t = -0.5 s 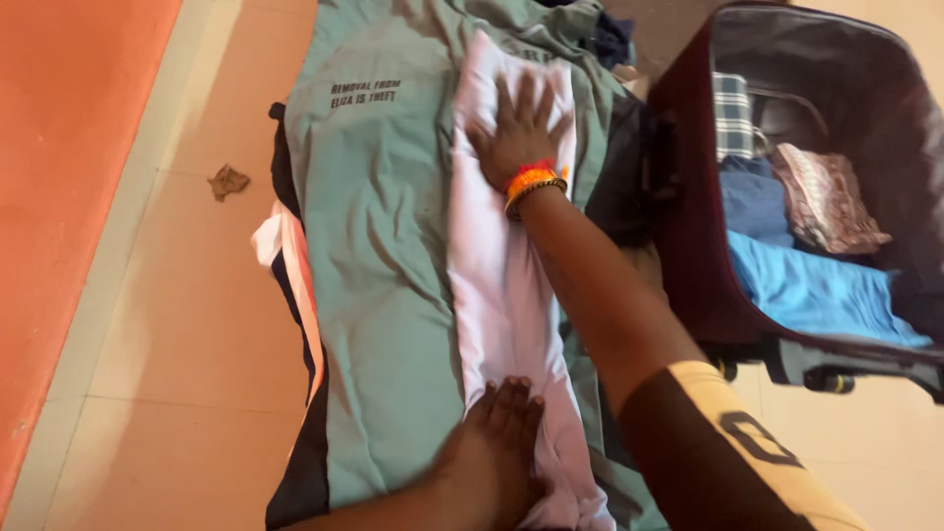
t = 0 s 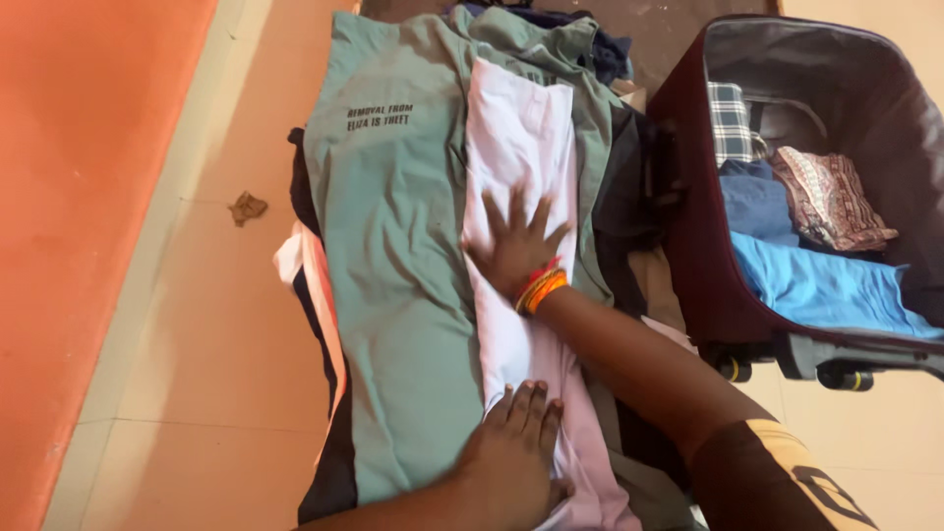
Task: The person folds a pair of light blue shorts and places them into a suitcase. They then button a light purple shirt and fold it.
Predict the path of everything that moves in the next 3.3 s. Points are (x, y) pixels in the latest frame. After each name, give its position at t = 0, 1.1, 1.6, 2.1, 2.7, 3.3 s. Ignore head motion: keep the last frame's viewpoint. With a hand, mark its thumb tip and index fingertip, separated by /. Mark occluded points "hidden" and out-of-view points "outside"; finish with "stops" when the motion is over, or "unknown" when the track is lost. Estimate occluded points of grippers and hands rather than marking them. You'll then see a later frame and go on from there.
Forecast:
light purple shirt: (525, 307) (538, 322) (539, 345) (543, 305) stops
left hand: (564, 486)/(549, 400) (455, 507)/(520, 468) (474, 517)/(513, 499) (508, 404)/(524, 379) (485, 413)/(433, 335) (514, 482)/(514, 381)
right hand: (467, 233)/(492, 179) (628, 491)/(589, 452) (633, 499)/(610, 495) (623, 376)/(596, 379) (604, 387)/(628, 365) (555, 475)/(555, 380)

